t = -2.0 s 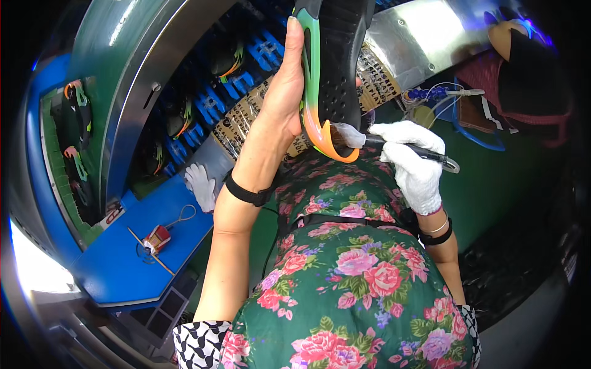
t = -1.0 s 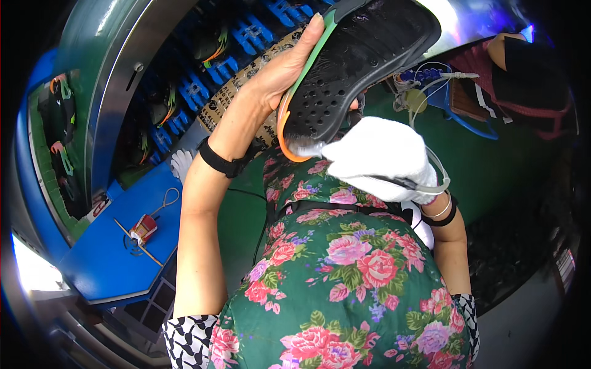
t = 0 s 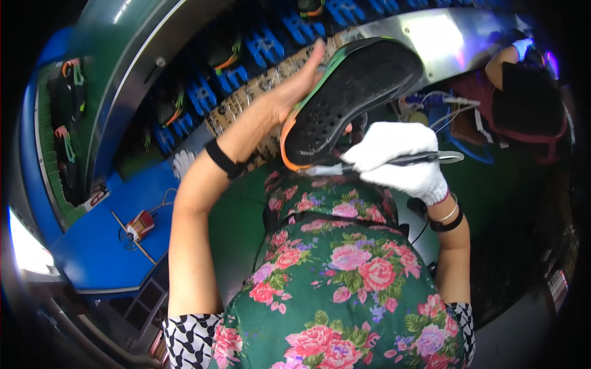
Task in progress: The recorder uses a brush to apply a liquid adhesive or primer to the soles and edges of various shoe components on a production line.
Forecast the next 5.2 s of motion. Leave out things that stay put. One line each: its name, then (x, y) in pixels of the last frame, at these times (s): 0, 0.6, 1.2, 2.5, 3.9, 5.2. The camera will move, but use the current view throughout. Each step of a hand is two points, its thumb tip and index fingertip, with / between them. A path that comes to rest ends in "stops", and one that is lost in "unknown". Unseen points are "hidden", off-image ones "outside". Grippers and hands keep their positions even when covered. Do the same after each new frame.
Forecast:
black-handled glue brush with tube: (360, 166) (379, 125) (377, 87) (320, 152) (338, 149) (339, 101)
black sole with orange-green trim: (344, 97) (330, 104) (319, 87) (282, 65) (326, 76) (311, 86)
left hand: (320, 44)/(364, 84) (302, 95)/(335, 100) (282, 83)/(341, 79) (254, 72)/(323, 51) (266, 66)/(336, 68) (278, 89)/(318, 88)
right hand: (366, 177)/(361, 162) (376, 129)/(374, 118) (383, 116)/(381, 89) (327, 168)/(323, 151) (345, 169)/(341, 159) (344, 118)/(341, 107)

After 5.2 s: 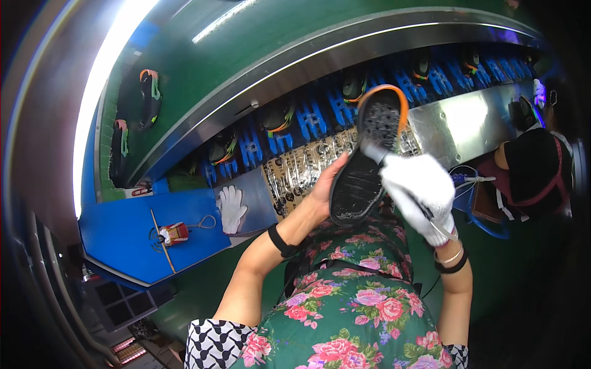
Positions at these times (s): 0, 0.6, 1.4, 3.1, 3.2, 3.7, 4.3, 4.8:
black-handled glue brush with tube: (390, 168) (401, 177) (416, 174) (402, 171) (403, 171) (401, 166) (399, 160) (386, 156)
black sole with orange-green trim: (368, 155) (202, 59) stops
black sole with orange-green trim: hidden outside outside (371, 181) (372, 181) (373, 174) (371, 172) (359, 172)
left hand: (342, 153)/(372, 157) (186, 87)/(231, 59) outside/(300, 4) (339, 147)/(382, 162) (340, 147)/(383, 162) (339, 142)/(385, 153) (337, 137)/(382, 149) (317, 153)/(368, 145)
right hand: (391, 182)/(391, 172) (407, 183)/(408, 170) (422, 178)/(421, 168) (406, 175)/(404, 160) (407, 175)/(405, 160) (404, 172)/(405, 155) (400, 166)/(401, 151) (391, 183)/(387, 159)

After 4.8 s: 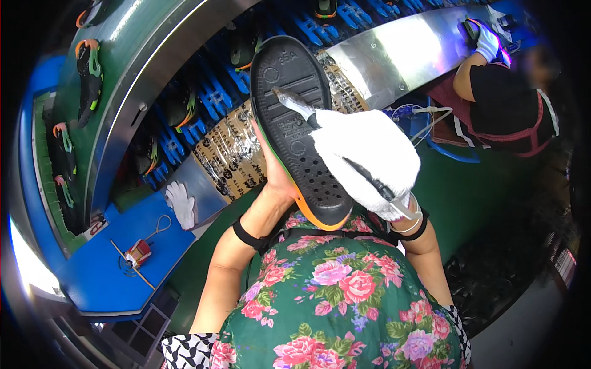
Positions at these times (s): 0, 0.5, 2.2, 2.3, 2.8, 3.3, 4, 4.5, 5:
black-handled glue brush with tube: (321, 126) (306, 133) (319, 163) (318, 163) (321, 177) (328, 171) (334, 174) (339, 175) (336, 185)
black sole with orange-green trim: (299, 134) (315, 115) (267, 112) (265, 110) (263, 98) (260, 96) (252, 94) (259, 88) (274, 88)
left hand: (248, 126)/(303, 103) (257, 134)/(312, 122) (228, 119)/(311, 114) (226, 117)/(309, 111) (221, 115)/(302, 103) (237, 109)/(300, 101) (209, 105)/(295, 98) (227, 100)/(301, 97) (240, 94)/(313, 96)
right hand: (335, 156)/(324, 133) (321, 167)/(305, 142) (326, 185)/(317, 172) (329, 183)/(320, 169) (325, 191)/(322, 180) (332, 185)/(332, 176) (335, 186)/(334, 171) (341, 185)/(341, 172) (336, 200)/(333, 192)

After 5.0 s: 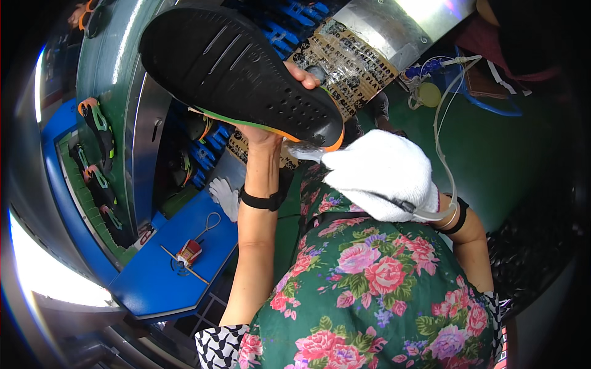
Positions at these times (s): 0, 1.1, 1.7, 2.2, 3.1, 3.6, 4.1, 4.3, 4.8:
black-handled glue brush with tube: (338, 166) (354, 162) (341, 176) (337, 164) (371, 124) (346, 102) (331, 95) (324, 116) (328, 124)
black sole with orange-green trim: (242, 79) (252, 75) (300, 74) (334, 81) (316, 105) (320, 101) (318, 104) (313, 97) (286, 80)
left hand: (211, 97)/(287, 73) (225, 87)/(297, 74) (220, 67)/(312, 43) (279, 52)/(342, 67) (290, 108)/(319, 97) (281, 106)/(340, 89) (291, 112)/(344, 98) (284, 106)/(338, 89) (255, 93)/(326, 60)
right hand: (344, 184)/(333, 176) (359, 172)/(354, 156) (348, 186)/(333, 179) (348, 182)/(330, 174) (366, 130)/(359, 119) (359, 126)/(347, 105) (347, 127)/(324, 107) (339, 142)/(323, 117) (333, 146)/(313, 132)

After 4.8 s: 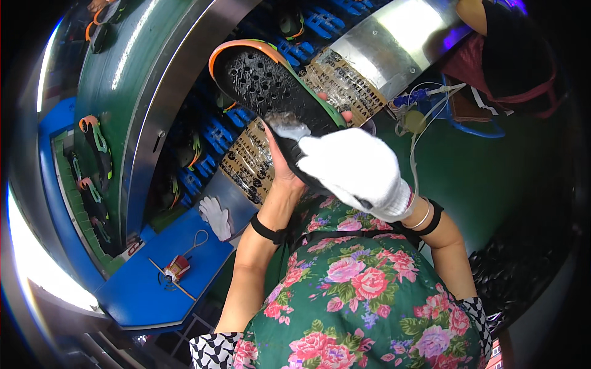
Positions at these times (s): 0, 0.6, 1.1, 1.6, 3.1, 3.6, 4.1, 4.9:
black-handled glue brush with tube: (319, 150) (324, 171) (332, 185) (330, 178) (355, 186) (394, 137) (390, 128) (371, 127)
black sole with orange-green trim: (282, 109) (265, 106) (275, 110) (293, 106) (293, 121) (211, 152) (184, 146) (106, 103)
left hand: (253, 119)/(318, 92) (238, 112)/(297, 77) (234, 113)/(312, 85) (240, 113)/(317, 86) (262, 121)/(315, 111) (210, 160)/(224, 126) (160, 205)/(238, 131) (222, 2)/outside
right hand: (322, 170)/(306, 157) (328, 186)/(320, 179) (338, 197)/(336, 188) (336, 191)/(325, 184) (354, 198)/(349, 189) (401, 142)/(398, 129) (397, 129)/(394, 119) (372, 127)/(365, 118)

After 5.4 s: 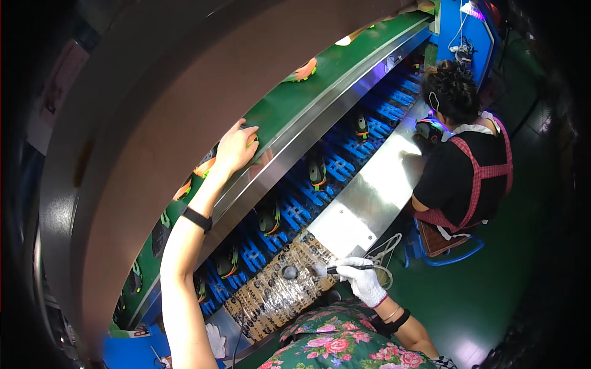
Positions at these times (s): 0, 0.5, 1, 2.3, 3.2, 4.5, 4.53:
black-handled glue brush with tube: (340, 269) (348, 265) (339, 260) (341, 256) (324, 265) (261, 301) (262, 301)
black sole with orange-green trim: (246, 138) (242, 148) (236, 148) (267, 111) (255, 276) (275, 290) (273, 291)
left hand: (258, 143)/(257, 129) (274, 119)/(264, 90) (195, 164)/(176, 149) (263, 115)/(261, 112) (255, 288)/(265, 281) (248, 300)/(283, 283) (248, 300)/(283, 283)
right hand: (341, 270)/(337, 265) (348, 266)/(344, 262) (342, 260)/(338, 254) (342, 257)/(338, 252) (332, 264)/(325, 256) (275, 310)/(264, 302) (276, 309)/(266, 301)

